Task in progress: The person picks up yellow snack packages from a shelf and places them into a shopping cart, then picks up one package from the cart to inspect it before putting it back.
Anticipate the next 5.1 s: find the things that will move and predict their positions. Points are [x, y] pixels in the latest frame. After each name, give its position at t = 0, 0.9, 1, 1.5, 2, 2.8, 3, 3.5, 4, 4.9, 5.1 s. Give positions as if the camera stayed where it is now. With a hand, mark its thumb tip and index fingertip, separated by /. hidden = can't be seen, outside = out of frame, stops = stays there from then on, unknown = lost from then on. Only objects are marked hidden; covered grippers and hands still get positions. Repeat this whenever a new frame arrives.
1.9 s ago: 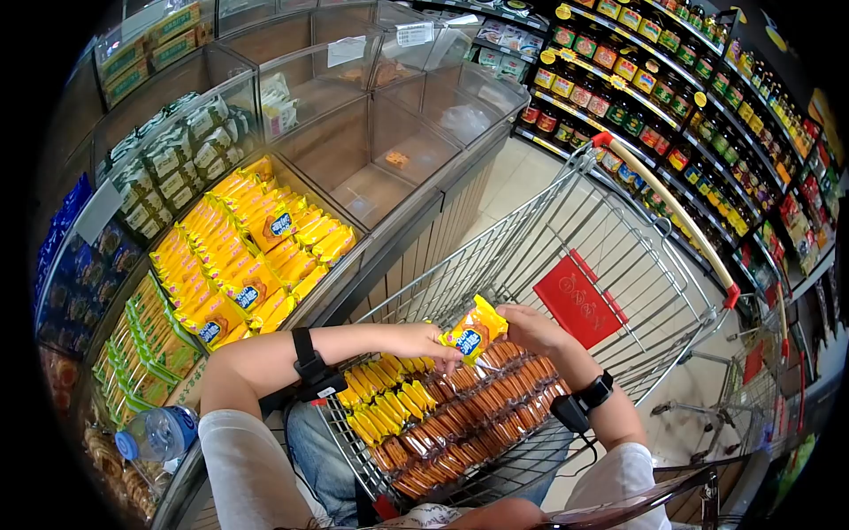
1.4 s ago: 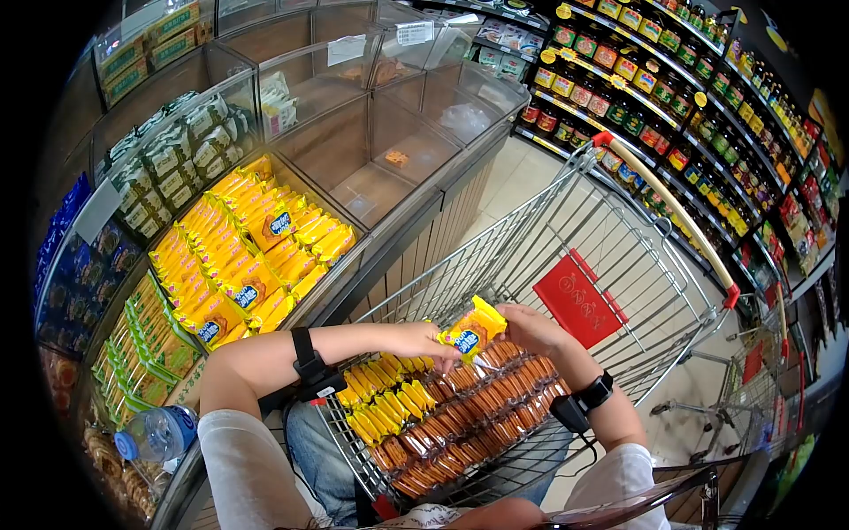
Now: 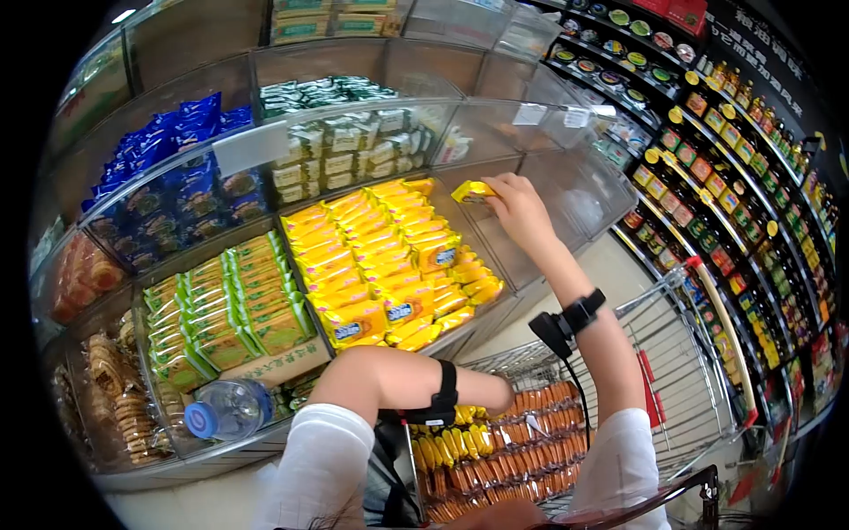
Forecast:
yellow snack package: [471, 191] [410, 186] stops
yellow snack package: hidden hidden hidden hidden hidden [498, 395] [501, 388] [593, 384] [585, 383] [580, 391] [569, 400]
left hand: [483, 409]/[482, 400] [483, 413]/[485, 408] [485, 415]/[487, 409] [487, 417]/[490, 412] [482, 410]/[479, 402] [481, 408]/[481, 393] [481, 405]/[481, 390] [565, 385]/[548, 398] [553, 379]/[552, 382] [559, 369]/[554, 386] [558, 368]/[554, 390]
right hand: [496, 201]/[493, 183] [422, 189]/[413, 186] [422, 189]/[412, 180] [427, 192]/[420, 185] [559, 336]/[555, 328] [493, 387]/[496, 373] [501, 385]/[502, 377] [566, 398]/[573, 385] [590, 391]/[601, 371] [568, 408]/[581, 375] [550, 416]/[555, 392]

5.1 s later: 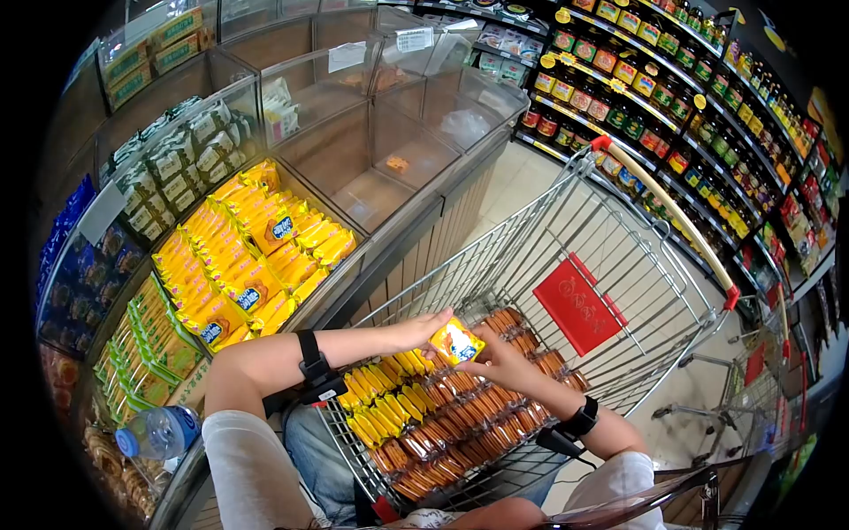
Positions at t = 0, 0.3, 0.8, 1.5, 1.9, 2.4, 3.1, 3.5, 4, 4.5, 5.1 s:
yellow snack package: [456, 343] [452, 347] [446, 349] [457, 338] [455, 343] [450, 345] [451, 351] [456, 346] [463, 334] [470, 321] [472, 330]
left hand: [450, 306]/[462, 331] [454, 304]/[460, 337] [454, 305]/[461, 336] [453, 305]/[460, 314] [451, 314]/[449, 317] [453, 310]/[456, 318] [456, 320]/[462, 319] [456, 313]/[462, 313] [451, 297]/[454, 324] [457, 309]/[459, 328] [458, 345]/[463, 346]
right hand: [463, 362]/[464, 333] [461, 365]/[456, 359] [463, 358]/[455, 356] [470, 345]/[463, 344] [468, 347]/[463, 353] [463, 362]/[462, 354] [466, 364]/[465, 320] [467, 361]/[469, 319] [471, 352]/[482, 313] [475, 342]/[490, 308] [486, 326]/[501, 297]

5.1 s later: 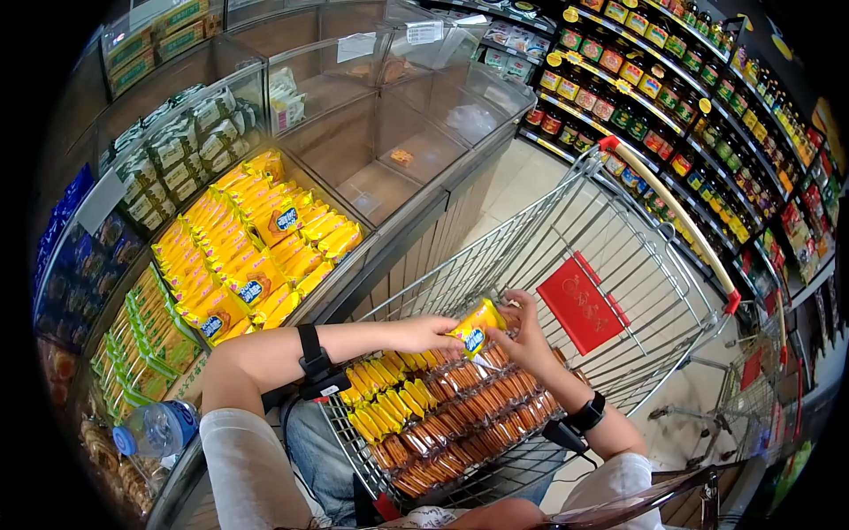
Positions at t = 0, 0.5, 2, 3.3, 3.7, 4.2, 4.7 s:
yellow snack package: [478, 327] [457, 365] [256, 163] [272, 170] stops
yellow snack package: hidden hidden hidden hidden hidden [433, 351] [458, 328]
left hand: [464, 341]/[469, 342] [452, 368]/[453, 363] [417, 377]/[414, 368] [410, 374]/[410, 367] [403, 362]/[403, 351] [405, 372]/[412, 355] [429, 340]/[469, 305]
right hand: [492, 323]/[509, 295] [476, 364]/[467, 345] [256, 158]/[249, 154] [323, 184]/[309, 171] [444, 338]/[440, 330] [430, 355]/[430, 346] [469, 332]/[463, 319]

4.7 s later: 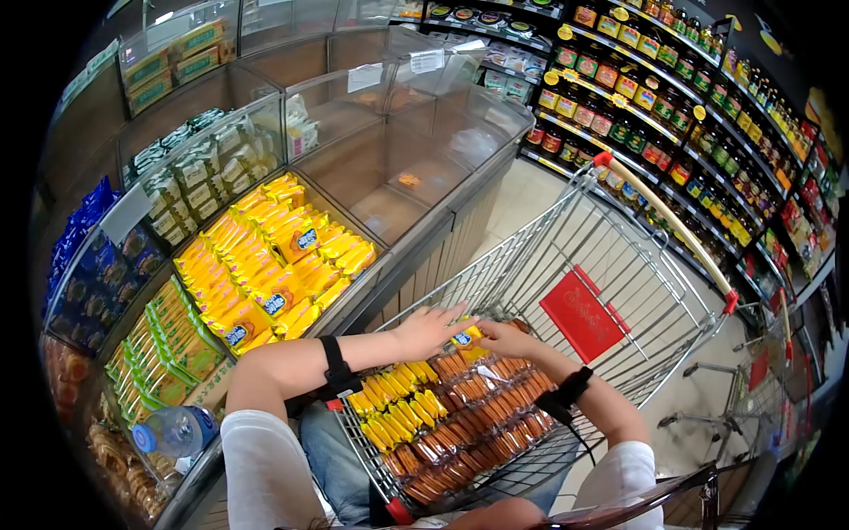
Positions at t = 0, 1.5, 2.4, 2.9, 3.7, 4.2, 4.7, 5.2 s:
left hand: [439, 350]/[475, 316] [461, 356]/[460, 323] [459, 372]/[477, 319] [457, 367]/[480, 320] [461, 365]/[481, 316] [464, 366]/[478, 313] [468, 361]/[478, 304] [468, 355]/[479, 300]
right hand: [476, 342]/[470, 331] [493, 345]/[492, 349] [497, 351]/[501, 345] [495, 353]/[499, 347] [501, 348]/[505, 342] [504, 347]/[507, 339] [513, 340]/[516, 336] [511, 335]/[517, 335]

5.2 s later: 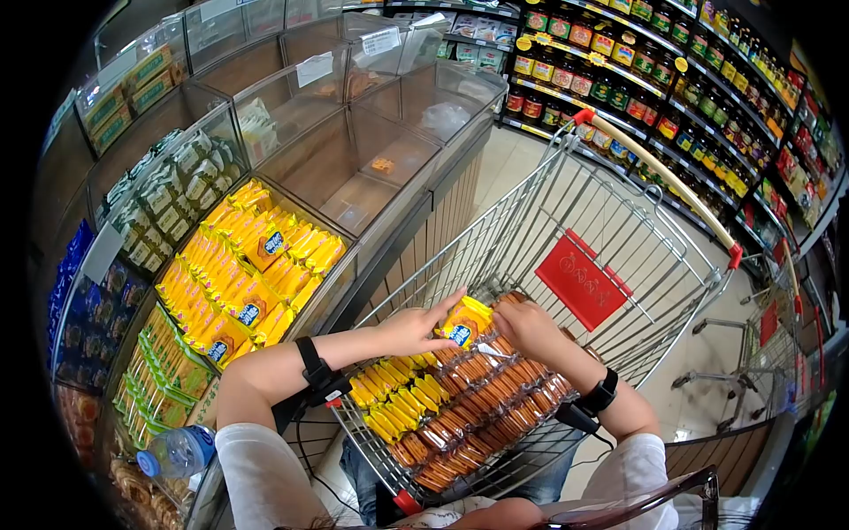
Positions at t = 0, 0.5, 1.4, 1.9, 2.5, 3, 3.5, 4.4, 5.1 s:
yellow snack package: [464, 323] [465, 327] [475, 317] [286, 184] [254, 195] [250, 200] [250, 201] [262, 201] [262, 201]
left hand: [452, 341]/[457, 282] [452, 344]/[461, 286] [443, 338]/[452, 301] [414, 342]/[422, 324] [427, 350]/[425, 342] [428, 355]/[426, 347] [435, 354]/[431, 343] [445, 341]/[447, 330] [409, 359]/[415, 341]
right hand: [496, 316]/[502, 315] [497, 318]/[501, 316] [479, 328]/[478, 315] [298, 182]/[295, 170] [254, 193]/[248, 183] [246, 194]/[241, 186] [245, 196]/[242, 187] [266, 206]/[256, 193] [445, 344]/[439, 333]

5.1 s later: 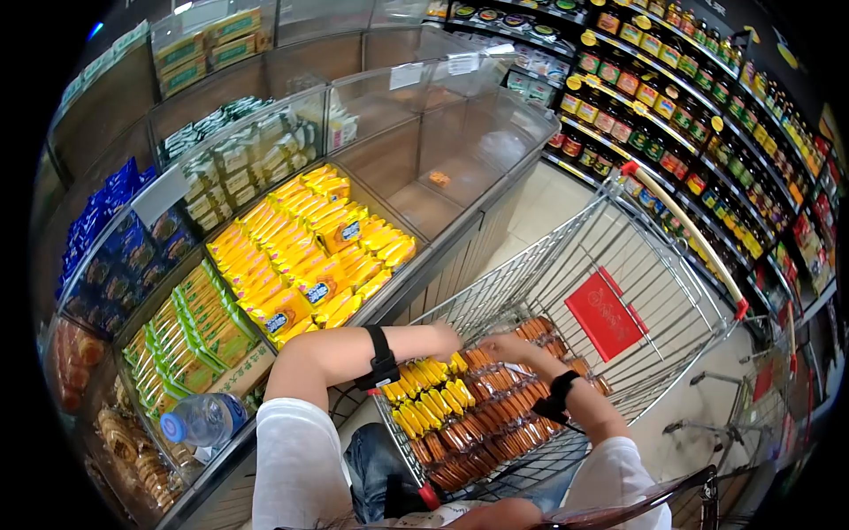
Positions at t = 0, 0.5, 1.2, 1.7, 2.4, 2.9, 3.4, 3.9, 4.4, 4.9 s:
yellow snack package: [458, 362] [457, 361] [517, 336] [510, 341] [506, 344] [517, 324] [519, 327] [517, 330] [515, 333] [513, 338]
left hand: [448, 362]/[454, 347] [447, 362]/[454, 347] [498, 349]/[512, 314] [490, 355]/[512, 322] [492, 363]/[507, 323] [501, 351]/[509, 305] [498, 347]/[506, 307] [497, 348]/[507, 308] [492, 349]/[502, 311] [496, 347]/[505, 318]
right hand: [483, 352]/[477, 342] [456, 371]/[452, 342] [531, 331]/[519, 326] [525, 332]/[511, 334] [521, 332]/[511, 329] [529, 327]/[522, 313] [533, 325]/[525, 313] [530, 327]/[523, 315] [528, 330]/[522, 317] [518, 342]/[517, 325]

